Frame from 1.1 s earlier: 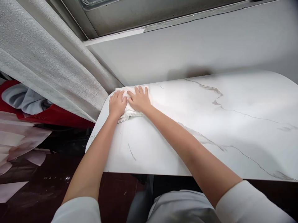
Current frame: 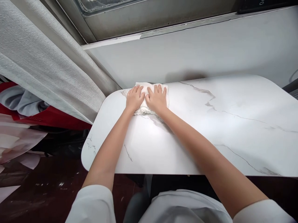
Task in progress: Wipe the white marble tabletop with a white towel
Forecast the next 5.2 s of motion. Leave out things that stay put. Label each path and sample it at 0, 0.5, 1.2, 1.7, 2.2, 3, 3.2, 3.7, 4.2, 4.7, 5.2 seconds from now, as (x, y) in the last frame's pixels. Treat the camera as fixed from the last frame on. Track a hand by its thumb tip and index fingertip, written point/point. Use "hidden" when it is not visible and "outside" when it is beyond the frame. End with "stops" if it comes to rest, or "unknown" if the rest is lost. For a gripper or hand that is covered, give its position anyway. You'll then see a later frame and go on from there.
white towel: (149, 99) (145, 124) (172, 158) (171, 126) (163, 94) (181, 92) (183, 96) (201, 138) (236, 160) (220, 124) (205, 95)
left hand: (143, 93)/(143, 87) (141, 118)/(140, 109) (171, 153)/(170, 132) (169, 119)/(169, 108) (160, 88)/(161, 83) (178, 86)/(177, 80) (181, 90)/(178, 84) (201, 126)/(191, 114) (239, 148)/(223, 128) (229, 115)/(222, 103) (204, 85)/(201, 83)
right hand: (148, 95)/(148, 88) (145, 120)/(145, 110) (174, 156)/(167, 137) (172, 120)/(168, 108) (165, 89)/(162, 84) (183, 86)/(181, 81) (187, 91)/(183, 85) (205, 126)/(195, 114) (243, 150)/(230, 130) (234, 116)/(223, 104) (210, 86)/(203, 81)

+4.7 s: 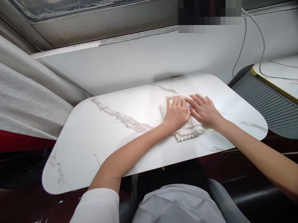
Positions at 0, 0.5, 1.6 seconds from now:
white towel: (183, 118) (172, 94) (189, 94)
left hand: (188, 109)/(183, 100) (168, 85)/(167, 84) (191, 87)/(186, 82)
right hand: (191, 109)/(184, 100) (173, 86)/(168, 82) (195, 86)/(190, 80)

